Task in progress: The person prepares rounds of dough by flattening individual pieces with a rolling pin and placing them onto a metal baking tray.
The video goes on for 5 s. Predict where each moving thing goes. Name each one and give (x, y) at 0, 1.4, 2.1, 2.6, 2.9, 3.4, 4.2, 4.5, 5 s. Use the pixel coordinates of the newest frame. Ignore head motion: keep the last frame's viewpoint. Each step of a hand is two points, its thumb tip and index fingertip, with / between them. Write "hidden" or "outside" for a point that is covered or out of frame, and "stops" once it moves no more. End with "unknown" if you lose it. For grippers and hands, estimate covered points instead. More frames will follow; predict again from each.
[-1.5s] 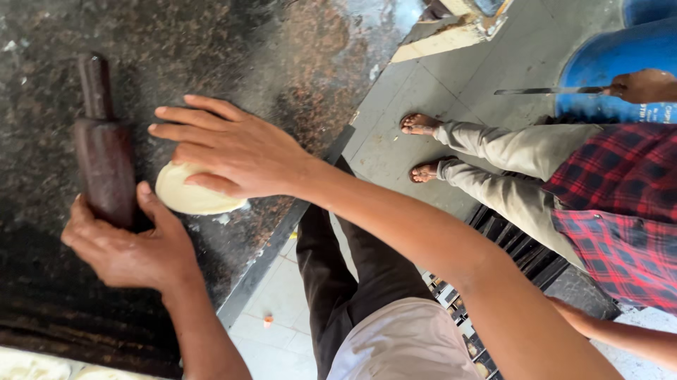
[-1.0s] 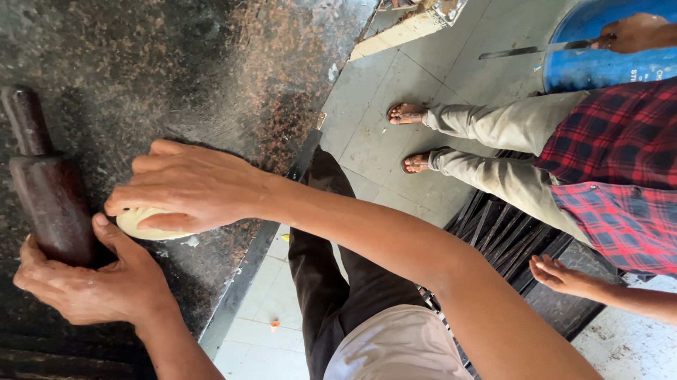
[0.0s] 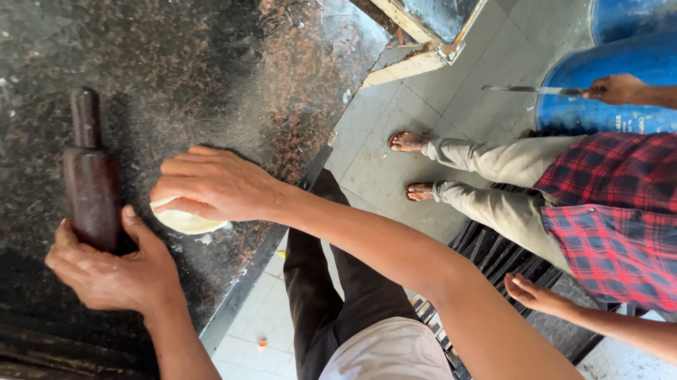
dark wooden rolling pin: (93, 195) (135, 249) (162, 236) (124, 237) (133, 231) (154, 244) (169, 201) (148, 257) (165, 227)
pale dough piece: (190, 213) outside outside stops
pale dough piece: hidden outside outside (15, 173) (145, 149) (162, 191) (163, 184) (169, 189) outside
left hand: (133, 217)/(73, 225) (163, 258)/(131, 265) (184, 243)/(148, 249) (161, 243)/(137, 259) (170, 234)/(140, 257) (189, 247)/(161, 272) (185, 204)/(144, 211) (174, 254)/(168, 279) (194, 250)/(181, 265)
right hand: (166, 212)/(159, 203) outside outside (51, 153)/(31, 160) (178, 162)/(121, 141) (212, 218)/(147, 196) (115, 156)/(127, 150) (153, 187)/(128, 182) outside

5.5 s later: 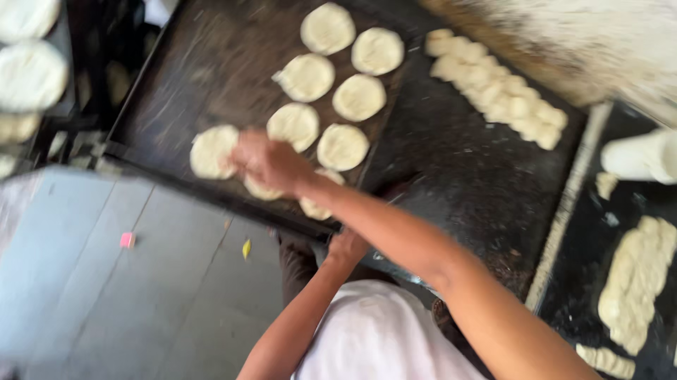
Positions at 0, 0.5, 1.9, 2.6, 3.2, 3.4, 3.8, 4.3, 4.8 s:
dark wooden rolling pin: (383, 198) (389, 204) (441, 213) (393, 189) (394, 192) (394, 192) (394, 193) (386, 196) (396, 200)
pale dough piece: (445, 68) (452, 76) (451, 217) (432, 210) (236, 99) (248, 106) stops
pale dough piece: (439, 42) (439, 42) (439, 42) (439, 42) (439, 42) (439, 42) (448, 30) (462, 154) (447, 182)
left hand: (368, 234)/(368, 217) (388, 222)/(368, 203) (433, 227)/(421, 200) (395, 212)/(375, 198) (381, 218)/(365, 194) (377, 219)/(363, 193) (384, 215)/(374, 194) (382, 214)/(366, 194) (391, 219)/(376, 199)
right hand: (229, 158)/(237, 158) (466, 80)/(460, 66) (480, 200)/(478, 191) (442, 214)/(443, 201) (260, 119)/(248, 117) (273, 105)/(251, 95) (439, 44)/(456, 20) (476, 168)/(485, 145) (458, 193)/(456, 188)

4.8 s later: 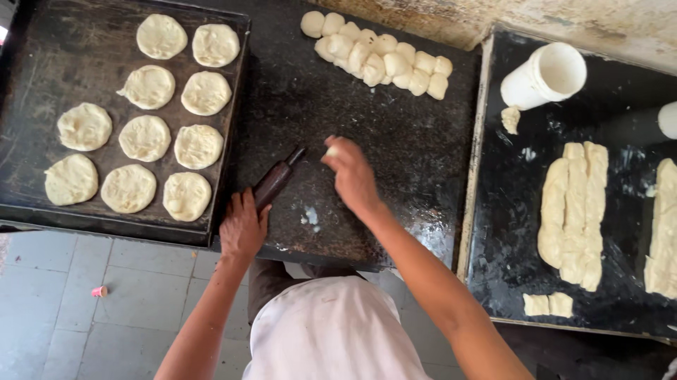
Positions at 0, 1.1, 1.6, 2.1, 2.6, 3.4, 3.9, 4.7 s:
dark wooden rolling pin: (270, 184) (318, 211) (267, 174) (279, 179) (291, 183) (279, 176) (279, 168) (312, 178)
pale dough piece: (332, 153) (329, 189) (289, 187) (90, 68) stops
pale dough piece: (338, 46) (338, 46) (338, 46) (338, 46) (338, 46) (351, 179) (324, 178) (321, 181)
left hand: (268, 204)/(246, 188) (321, 220)/(313, 190) (270, 193)/(252, 180) (280, 201)/(269, 178) (280, 206)/(268, 185) (277, 194)/(255, 179) (279, 194)/(258, 179) (314, 175)/(292, 149)
right hand: (334, 162)/(326, 156) (350, 180)/(346, 170) (269, 179)/(271, 180) (55, 47)/(57, 59) (285, 46)/(296, 14) (354, 180)/(356, 153) (310, 221)/(318, 176) (342, 148)/(339, 137)

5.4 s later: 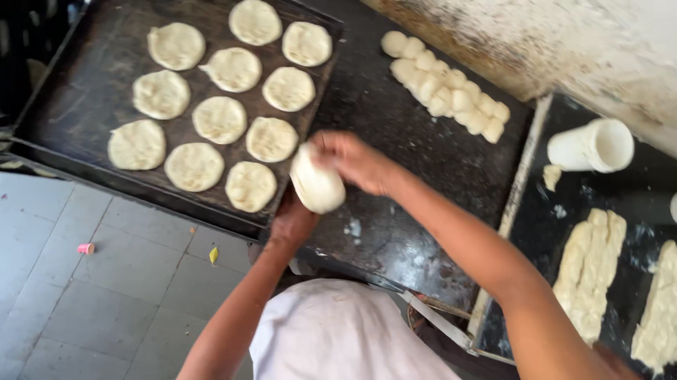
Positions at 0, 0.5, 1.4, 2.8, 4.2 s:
dark wooden rolling pin: (347, 205) (335, 205) (330, 186) (362, 228) (332, 193)
pale dough piece: (316, 179) (191, 2) (209, 7) stops
pale dough piece: (395, 43) (395, 43) (387, 205) (97, 115) (97, 115)
left hand: (326, 205)/(309, 184) (317, 215)/(315, 197) (326, 204)/(308, 185) (362, 240)/(354, 207) (324, 214)/(311, 192)
right hand: (315, 157)/(312, 159) (223, 17)/(204, 10) (382, 217)/(394, 192) (395, 202)/(393, 196) (347, 81)/(349, 80)

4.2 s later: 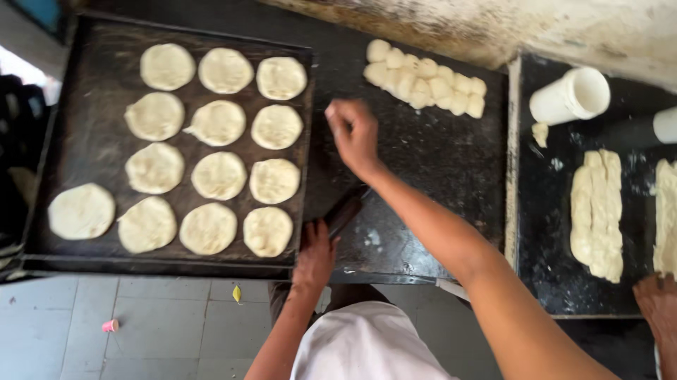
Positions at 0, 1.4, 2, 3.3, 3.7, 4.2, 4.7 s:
dark wooden rolling pin: (341, 214) (349, 209) (385, 237) hidden hidden (356, 208) (357, 208)
pale dough piece: (376, 74) (373, 224) (111, 144) stops
pale dough piece: hidden hidden hidden hidden hidden (439, 89) (416, 202)
left hand: (338, 237)/(320, 218) (357, 218)/(330, 210) (385, 243)/(369, 214) (340, 236)/(338, 211) (346, 245)/(342, 218) (358, 226)/(333, 213) (363, 224)/(335, 216)
right hand: (333, 109)/(334, 107) (383, 252)/(388, 218) (415, 204)/(410, 195) (68, 97)/(68, 92) (123, 128)/(106, 90) (439, 98)/(441, 71) (425, 215)/(435, 190)

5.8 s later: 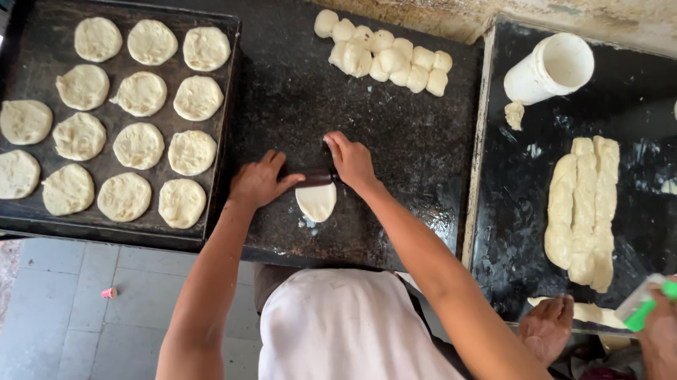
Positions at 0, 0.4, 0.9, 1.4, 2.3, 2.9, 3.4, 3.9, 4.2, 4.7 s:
dark wooden rolling pin: (305, 177) (263, 179) (265, 184) (269, 180) (277, 174) (278, 179) (282, 182) (320, 195) (321, 191) (277, 176)
pale dough piece: (315, 199) (313, 191) (129, 143) (50, 65) stops
pale dough piece: (357, 60) (357, 60) (357, 60) (357, 60) (347, 152) (334, 185) (333, 192) (335, 189) (335, 189) (306, 191)
left hand: (304, 184)/(281, 166) (268, 198)/(246, 189) (264, 200)/(249, 184) (284, 219)/(279, 193) (276, 194)/(254, 179) (279, 198)/(254, 185) (283, 204)/(260, 189) (319, 209)/(300, 183) (323, 194)/(305, 169) (277, 194)/(258, 178)
right hand: (329, 152)/(329, 148) (317, 186)/(320, 172) (97, 123)/(110, 134) outside/(42, 27) (364, 168)/(351, 141) (343, 189)/(353, 155) (327, 217)/(334, 179) (346, 165)/(342, 157) (342, 158)/(340, 150) (306, 187)/(308, 181)

